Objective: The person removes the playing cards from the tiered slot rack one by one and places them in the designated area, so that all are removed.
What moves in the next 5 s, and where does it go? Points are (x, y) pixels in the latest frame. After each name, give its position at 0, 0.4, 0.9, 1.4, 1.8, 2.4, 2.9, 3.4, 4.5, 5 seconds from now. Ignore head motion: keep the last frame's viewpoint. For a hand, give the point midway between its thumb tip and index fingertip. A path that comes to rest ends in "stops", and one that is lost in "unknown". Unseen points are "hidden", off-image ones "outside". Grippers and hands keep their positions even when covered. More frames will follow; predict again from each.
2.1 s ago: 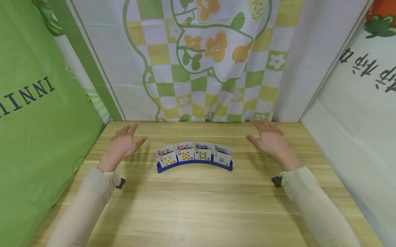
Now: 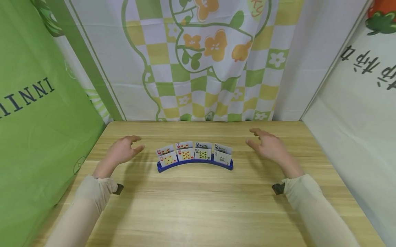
left hand: (147, 142) (148, 145) (149, 148) (150, 150) (150, 152) (152, 155) (155, 159) (158, 162) (161, 166) (162, 167)
right hand: (250, 134) (249, 135) (248, 140) (248, 143) (247, 147) (246, 151) (244, 154) (241, 156) (237, 159) (234, 157)

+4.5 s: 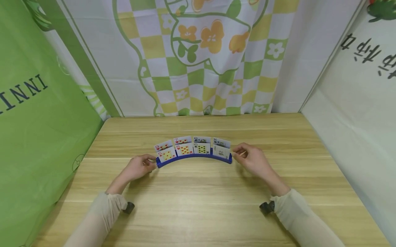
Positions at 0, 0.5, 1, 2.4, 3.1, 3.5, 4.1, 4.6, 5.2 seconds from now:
joker playing card: (222, 152) (222, 152) (221, 152) (225, 153) (234, 158) (240, 157) (248, 151) (250, 149) (245, 143)
right hand: (236, 153) (233, 151) (232, 151) (235, 148) (243, 149) (248, 147) (257, 140) (259, 138) (254, 132)

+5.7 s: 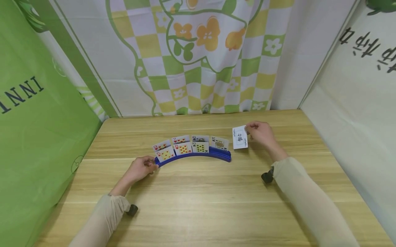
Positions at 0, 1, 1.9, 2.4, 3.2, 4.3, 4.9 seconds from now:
right hand: (248, 127) (248, 131) (249, 132) (249, 131) (246, 131) (241, 136) (238, 138)

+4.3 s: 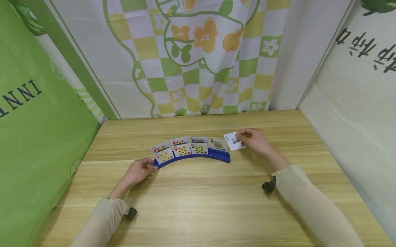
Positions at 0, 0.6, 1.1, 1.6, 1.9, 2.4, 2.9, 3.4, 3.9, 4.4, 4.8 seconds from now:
king of spades playing card: (218, 145) (218, 145) (218, 145) (218, 145) (218, 145) (218, 144) (219, 143) (223, 142) (227, 140) (230, 139) (233, 139)
right hand: (239, 137) (236, 138) (233, 140) (230, 142) (230, 144) (228, 144) (229, 141) (233, 135) (236, 132) (238, 131) (241, 130)

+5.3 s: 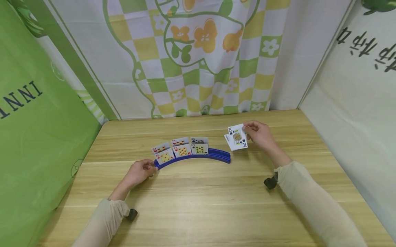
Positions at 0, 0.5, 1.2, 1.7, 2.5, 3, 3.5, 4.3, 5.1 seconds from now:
king of spades playing card: (238, 137) (243, 135) (247, 138) (247, 139) (248, 141) stops
right hand: (246, 127) (251, 126) (255, 127) (255, 128) (258, 131) (257, 130) (255, 130) (249, 132) (243, 135)

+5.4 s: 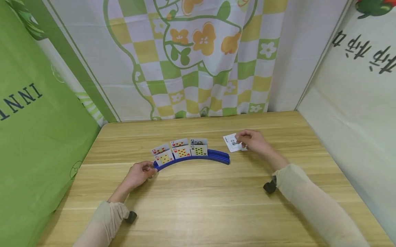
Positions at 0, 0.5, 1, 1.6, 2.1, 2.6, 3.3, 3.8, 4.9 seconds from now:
right hand: (239, 137) (235, 140) (230, 142) (226, 144) (223, 146) (219, 148) (215, 147) (211, 148) (209, 151)

